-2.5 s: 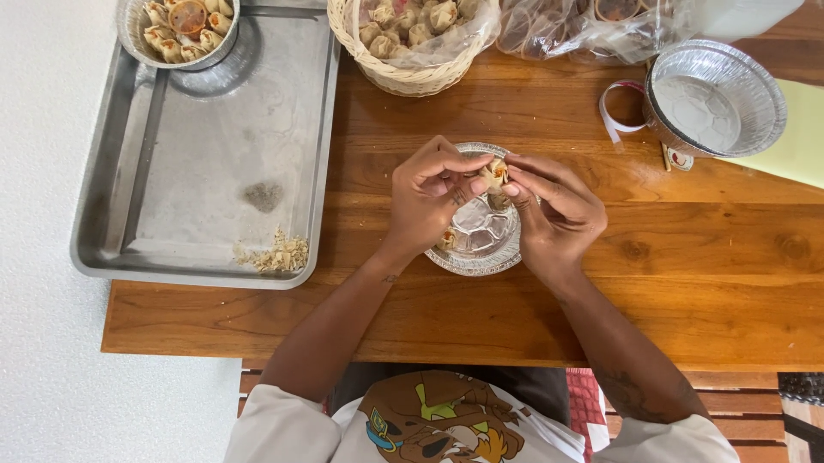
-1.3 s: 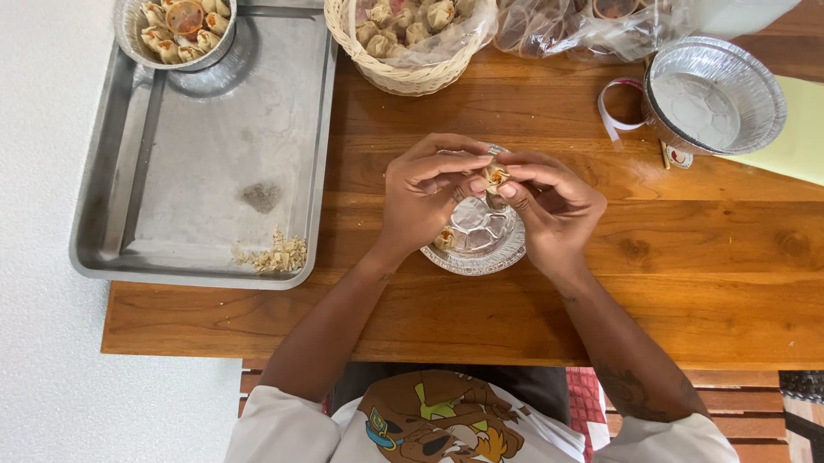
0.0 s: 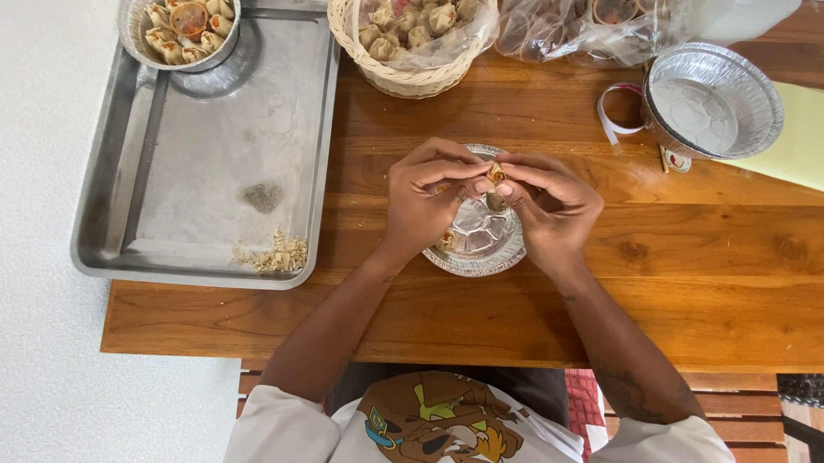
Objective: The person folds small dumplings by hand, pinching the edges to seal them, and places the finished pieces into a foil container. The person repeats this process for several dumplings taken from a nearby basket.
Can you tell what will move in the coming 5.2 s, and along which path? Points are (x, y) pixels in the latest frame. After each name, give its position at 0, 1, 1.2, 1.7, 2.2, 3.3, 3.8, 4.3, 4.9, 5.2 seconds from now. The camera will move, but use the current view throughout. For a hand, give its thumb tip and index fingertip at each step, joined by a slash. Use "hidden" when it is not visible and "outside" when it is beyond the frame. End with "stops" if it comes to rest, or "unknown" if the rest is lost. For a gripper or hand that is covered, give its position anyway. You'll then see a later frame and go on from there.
small dumpling with orange filling: (496, 175) (494, 173) (505, 165) (502, 156) hidden (491, 163) stops
left hand: (492, 180)/(488, 163) (480, 167)/(482, 140) (481, 165)/(479, 131) (461, 156)/(466, 131) (355, 156)/(354, 165) (487, 171)/(486, 141) (500, 181)/(492, 140) (497, 181)/(491, 151) stops
right hand: (495, 181)/(505, 166) (496, 184)/(508, 156) (507, 175)/(522, 148) (498, 167)/(520, 142) (585, 133)/(573, 123) (495, 178)/(504, 155) (502, 172)/(510, 152) (499, 178)/(507, 155) stops

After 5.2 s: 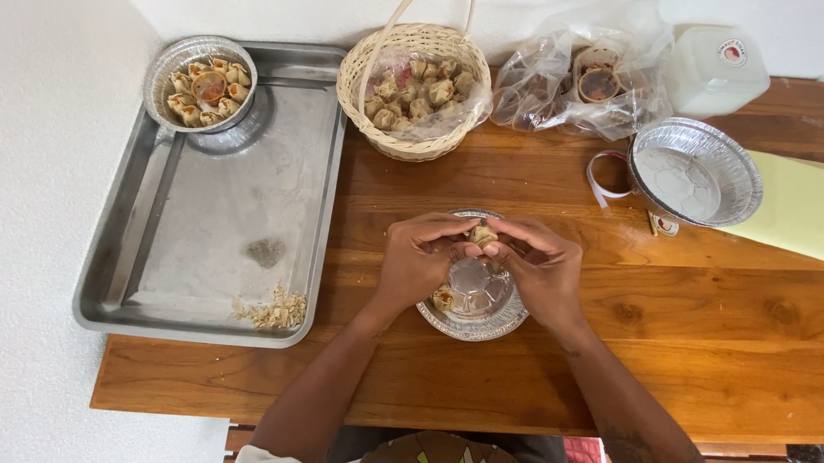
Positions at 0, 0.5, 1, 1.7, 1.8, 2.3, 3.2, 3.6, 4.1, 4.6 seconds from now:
right hand: (488, 245)/(494, 220) (485, 243)/(490, 226) (482, 245)/(485, 227) (478, 248)/(488, 225) (477, 252)/(491, 220) (476, 253)/(489, 229) (477, 252)/(484, 235) (474, 253)/(480, 238) (484, 251)/(496, 225) (488, 248)/(497, 217)

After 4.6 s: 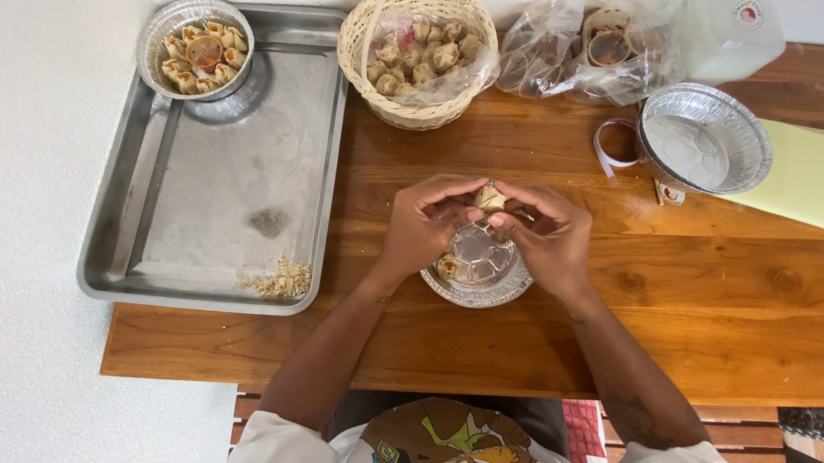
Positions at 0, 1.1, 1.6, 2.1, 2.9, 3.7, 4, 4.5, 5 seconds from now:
small dumpling with orange filling: (489, 199) (483, 200) (482, 202) (479, 206) (481, 205) (486, 211) stops
left hand: (486, 212)/(482, 179) (482, 213)/(475, 179) (485, 213)/(476, 183) (483, 208)/(480, 188) (482, 212)/(477, 184) (488, 224)/(486, 194) stops
right hand: (494, 214)/(504, 182) (486, 208)/(494, 185) (487, 208)/(493, 185) (481, 214)/(487, 199) (478, 217)/(490, 194) (491, 216)/(497, 204) (478, 226)/(488, 207) (485, 219)/(488, 212) (486, 218)/(489, 214)

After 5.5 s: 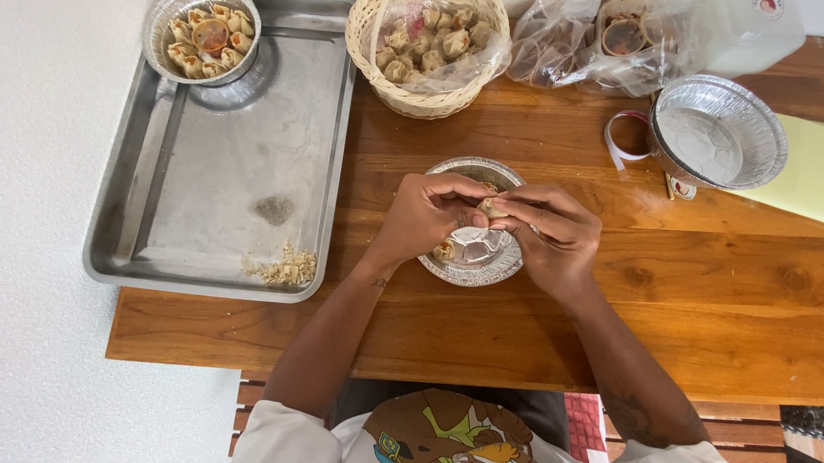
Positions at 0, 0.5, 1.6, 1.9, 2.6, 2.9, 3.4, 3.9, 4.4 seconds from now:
small dumpling with orange filling: (491, 210) (490, 210) (508, 192) (508, 196) (497, 238) stops
left hand: (493, 222)/(493, 191) (488, 225)/(491, 194) (498, 207)/(494, 175) (460, 169)/(461, 159) (462, 173)/(463, 164) (478, 232)/(482, 224) (483, 240)/(483, 233) (465, 236)/(480, 194) (463, 218)/(478, 195)
right hand: (493, 213)/(498, 205) (494, 215)/(498, 205) (502, 199)/(512, 178) (502, 204)/(504, 189) (506, 247)/(494, 221) (502, 249)/(501, 228) (506, 246)/(508, 226) (495, 245)/(496, 226) (500, 243)/(485, 230)

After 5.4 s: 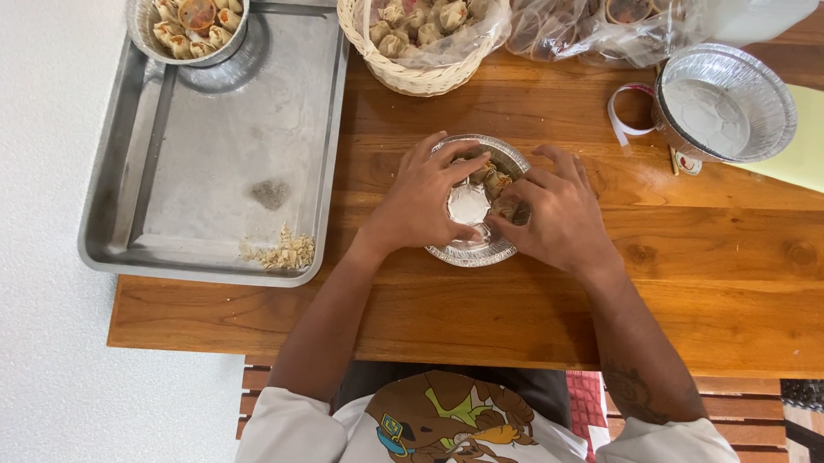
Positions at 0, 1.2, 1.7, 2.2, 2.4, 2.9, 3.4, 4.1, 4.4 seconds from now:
left hand: (476, 244)/(489, 162) (464, 175)/(466, 166) (459, 175)/(465, 166) (459, 175)/(463, 165) (458, 175)/(462, 164) (459, 175)/(464, 166) (459, 175)/(462, 166) (474, 179)/(479, 174) (467, 178)/(476, 176)
right hand: (496, 221)/(507, 201) (477, 176)/(486, 161) (485, 181)/(481, 156) (504, 181)/(504, 162) (484, 181)/(492, 155) (478, 184)/(478, 156) (489, 183)/(479, 161) (506, 195)/(501, 179) (503, 194)/(499, 176)

